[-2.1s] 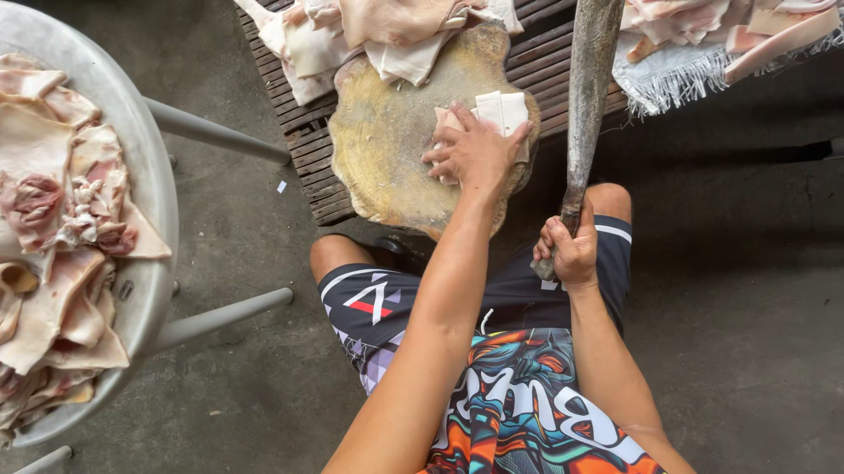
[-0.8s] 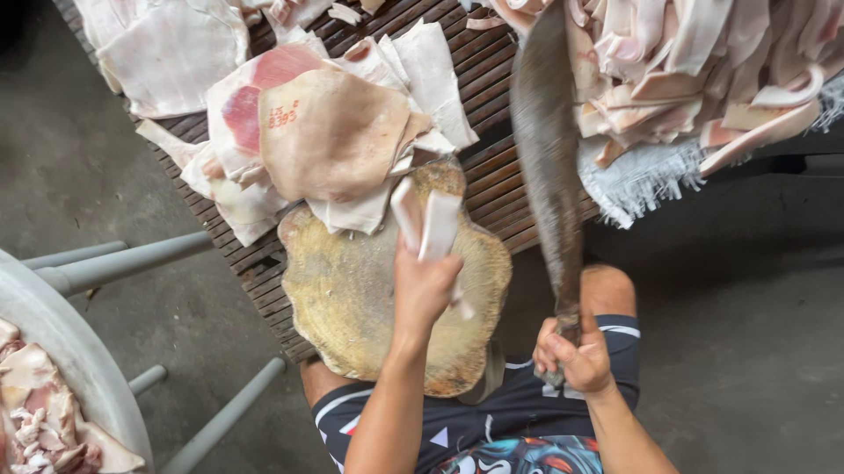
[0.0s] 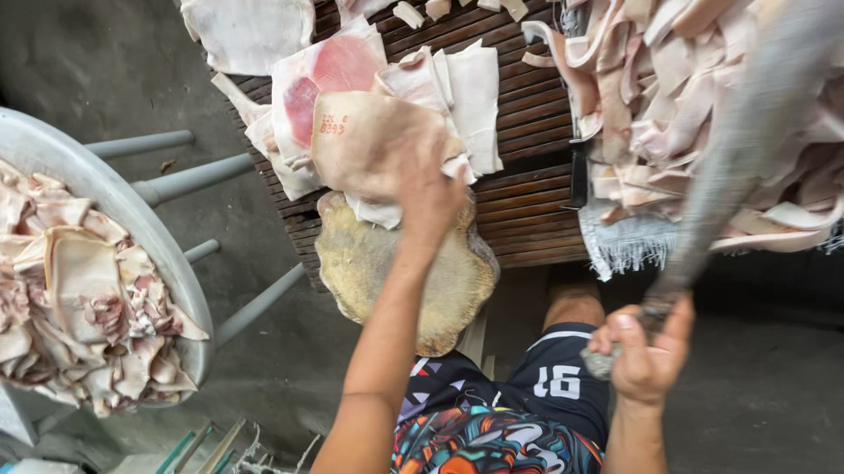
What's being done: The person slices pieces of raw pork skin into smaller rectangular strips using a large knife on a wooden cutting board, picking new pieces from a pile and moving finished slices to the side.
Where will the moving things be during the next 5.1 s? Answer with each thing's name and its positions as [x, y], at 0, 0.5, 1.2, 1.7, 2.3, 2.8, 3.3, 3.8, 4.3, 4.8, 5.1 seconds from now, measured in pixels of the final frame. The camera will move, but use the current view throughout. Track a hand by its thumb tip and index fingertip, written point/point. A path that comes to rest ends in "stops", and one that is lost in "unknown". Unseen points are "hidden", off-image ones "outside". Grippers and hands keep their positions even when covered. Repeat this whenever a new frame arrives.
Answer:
large knife: [725, 171] [504, 201] [485, 249] [463, 262] [464, 273] [459, 266] [461, 259] [452, 272] [411, 299] [420, 347] [430, 278]
stamped pork skin piece with pink patch: [376, 142] [399, 141] [402, 270] [421, 293] [412, 315] [412, 315] [405, 312] [389, 326] [399, 308] [399, 307] [390, 309]
small pork skin piece with pink patch: hidden hidden [418, 106] [418, 106] [418, 132] [392, 69] hidden hidden hidden hidden hidden
left hand: [467, 164]/[438, 125] [391, 126]/[345, 84] [386, 265]/[388, 263] [403, 291]/[403, 290] [401, 282]/[372, 251] [377, 248]/[345, 221] [394, 282]/[390, 272] [373, 285]/[365, 262] [373, 267]/[371, 254] [373, 269]/[370, 252] [363, 270]/[358, 250]
right hand: [624, 319]/[672, 277] [492, 317]/[505, 278] [480, 329]/[495, 292] [466, 326]/[477, 295] [458, 328]/[474, 297] [453, 328]/[468, 297] [455, 327]/[471, 296] [457, 337]/[470, 306] [440, 357]/[439, 335] [442, 401]/[436, 403] [465, 353]/[470, 321]

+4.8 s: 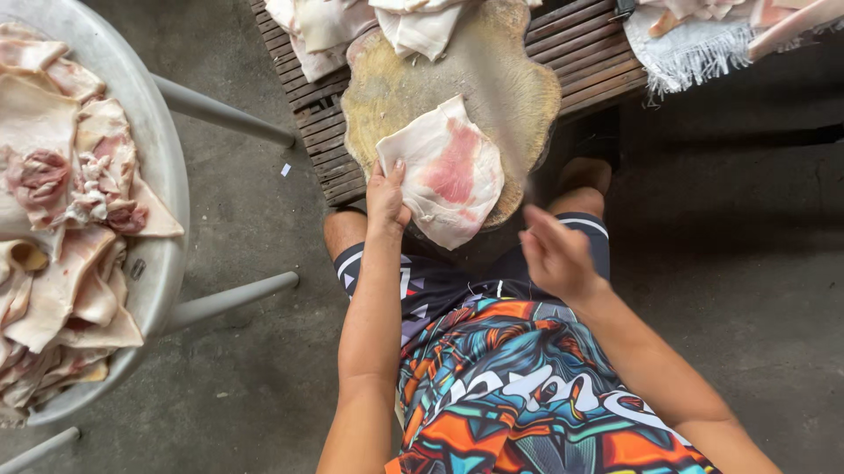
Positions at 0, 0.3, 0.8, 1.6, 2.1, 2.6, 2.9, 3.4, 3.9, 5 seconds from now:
large knife: [501, 125] [476, 137] [487, 109] [450, 116] [453, 138] [463, 168] [404, 96] [482, 116] [455, 126] [461, 104]
stamped pork skin piece with pink patch: [444, 171] [433, 177] [428, 173] [442, 168] [441, 171] [415, 162] [422, 161] [445, 164] [437, 168] [436, 169]
left hand: [403, 157]/[397, 141] [391, 159]/[383, 142] [390, 160]/[383, 143] [403, 147]/[397, 132] [400, 150]/[394, 136] [398, 141]/[399, 134] [408, 176]/[408, 169] [434, 160]/[429, 144] [388, 181]/[377, 180] [393, 177]/[390, 161]
right hand: [528, 240]/[530, 208] [528, 233]/[526, 197] [532, 251]/[539, 212] [512, 232]/[508, 186] [503, 238]/[498, 199] [519, 273]/[516, 232] [482, 239]/[480, 198] [529, 215]/[534, 173] [516, 226]/[510, 189] [522, 230]/[521, 191]

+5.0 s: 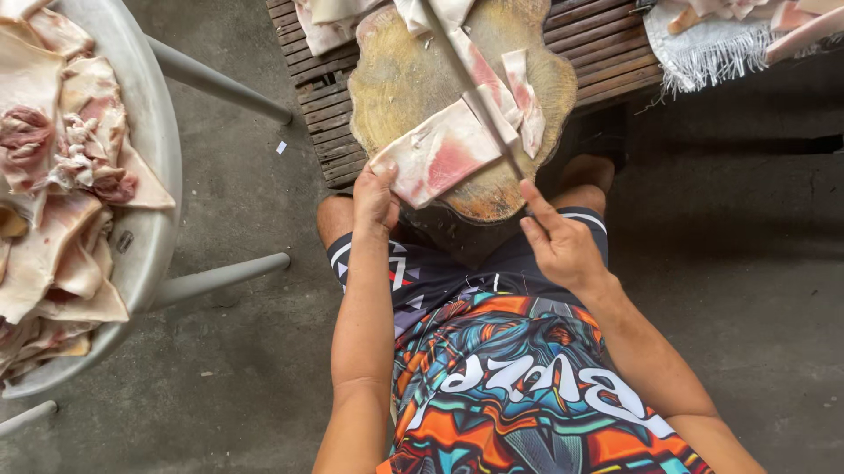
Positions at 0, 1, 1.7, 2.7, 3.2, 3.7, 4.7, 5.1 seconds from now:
large knife: [471, 90] [470, 127] [469, 86] [463, 102] [435, 139] [442, 148] [600, 81] [546, 76]
stamped pork skin piece with pink patch: [439, 155] [430, 160] [438, 146] [431, 154] [431, 154] [411, 151] hidden hidden
bunch of pink and white pork skin strips: hidden hidden hidden [491, 108] [491, 108] [491, 108] [492, 97] [474, 92]
left hand: [395, 162]/[391, 145] [405, 154]/[405, 146] [420, 160]/[425, 163] [405, 160]/[409, 165] [406, 156]/[411, 161] [406, 133]/[410, 132] [531, 85]/[460, 51] [485, 118]/[431, 59]
right hand: [524, 224]/[526, 183] [528, 223]/[528, 183] [527, 221]/[531, 171] [526, 240]/[529, 192] [489, 237]/[487, 197] [497, 253]/[497, 212] [579, 191]/[610, 151] [548, 203]/[570, 160]

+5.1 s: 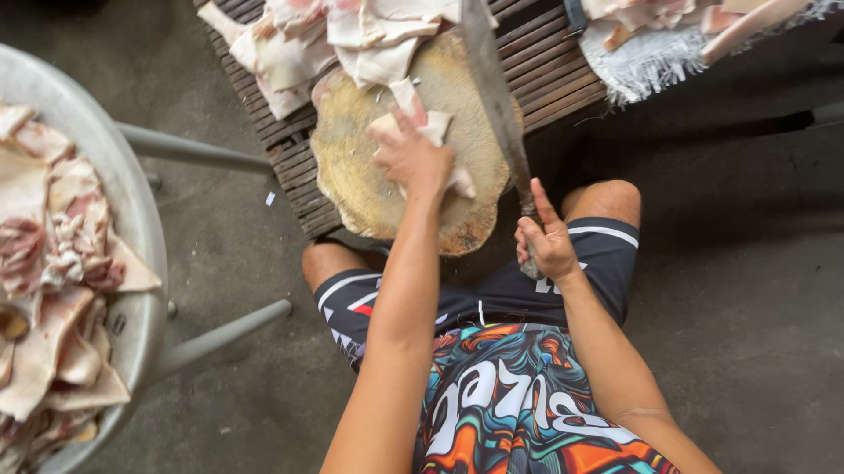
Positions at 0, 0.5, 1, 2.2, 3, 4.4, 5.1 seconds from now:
large knife: [497, 105] [477, 115] [457, 118] [559, 33] [443, 112] [425, 131] [458, 139]
small pork skin piece with pink patch: hidden hidden outside outside [421, 200] [426, 169] [411, 173]
left hand: [447, 153]/[386, 106] [405, 170]/[373, 126] [427, 161]/[414, 147] outside [419, 202]/[419, 197] [390, 179]/[387, 168] [370, 189]/[363, 177]
right hand: [522, 225]/[536, 181] [514, 231]/[521, 188] [507, 222]/[507, 181] [592, 157]/[607, 113] [510, 234]/[509, 188] [503, 252]/[496, 215] [501, 262]/[496, 229]

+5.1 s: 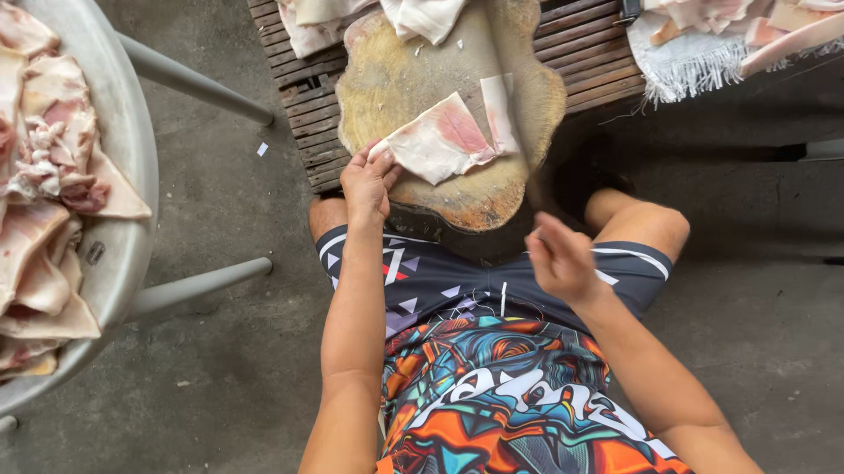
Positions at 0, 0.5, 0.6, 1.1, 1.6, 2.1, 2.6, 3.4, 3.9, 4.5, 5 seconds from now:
large knife: [514, 105] [472, 131] [478, 125] [537, 120] [466, 134] [476, 130] [543, 115] [531, 144] [460, 120] [438, 143] [609, 100]
small pork skin piece with pink patch: [435, 141] [429, 138] [422, 141] [443, 157] [441, 163] [431, 158] [429, 146] [424, 165] [418, 164] [414, 165] hidden
bunch of short pork skin strips: hidden hidden hidden [493, 116] [493, 116] [493, 116] [493, 116] [493, 116] [493, 116] [493, 116] [496, 95]
left hand: [388, 151]/[380, 138] [419, 139]/[413, 129] [419, 141]/[418, 130] [417, 169]/[410, 166] [420, 163]/[415, 163] [420, 170]/[421, 175] [422, 166]/[425, 172] [419, 187]/[421, 194] [413, 189]/[416, 189] [402, 166]/[392, 154] [524, 116]/[459, 74]
right hand: [532, 242]/[539, 206] [523, 241]/[526, 201] [529, 237]/[534, 198] [564, 267]/[582, 227] [521, 241]/[523, 200] [519, 241]/[525, 196] [557, 261]/[584, 214] [525, 277]/[527, 256] [515, 251]/[516, 207] [504, 249]/[503, 209] [570, 220]/[604, 184]

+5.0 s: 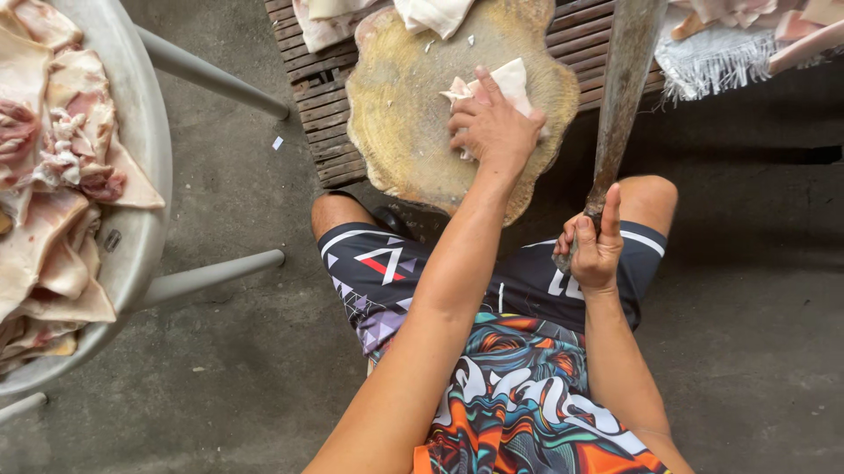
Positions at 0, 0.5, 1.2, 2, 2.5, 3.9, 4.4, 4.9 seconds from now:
large knife: [624, 99] [513, 84] outside [571, 56] [579, 55] [529, 96] [475, 102] [487, 121]
bunch of short pork skin strips: [494, 95] [492, 64] outside hidden hidden hidden hidden hidden
large white pork skin piece: hidden outside outside outside [468, 139] [467, 147] [455, 151] [457, 154]
left hand: [535, 114]/[469, 70] [463, 137]/[439, 103] outside outside [414, 84]/[412, 73] [412, 128]/[418, 123] [411, 129]/[409, 117] [402, 128]/[403, 122]
right hand: [579, 222]/[615, 186] [538, 216]/[550, 174] [744, 154]/[801, 95] [597, 157]/[606, 123] [586, 182]/[603, 138] [560, 226]/[573, 181] [532, 221]/[531, 178] [541, 230]/[540, 192]

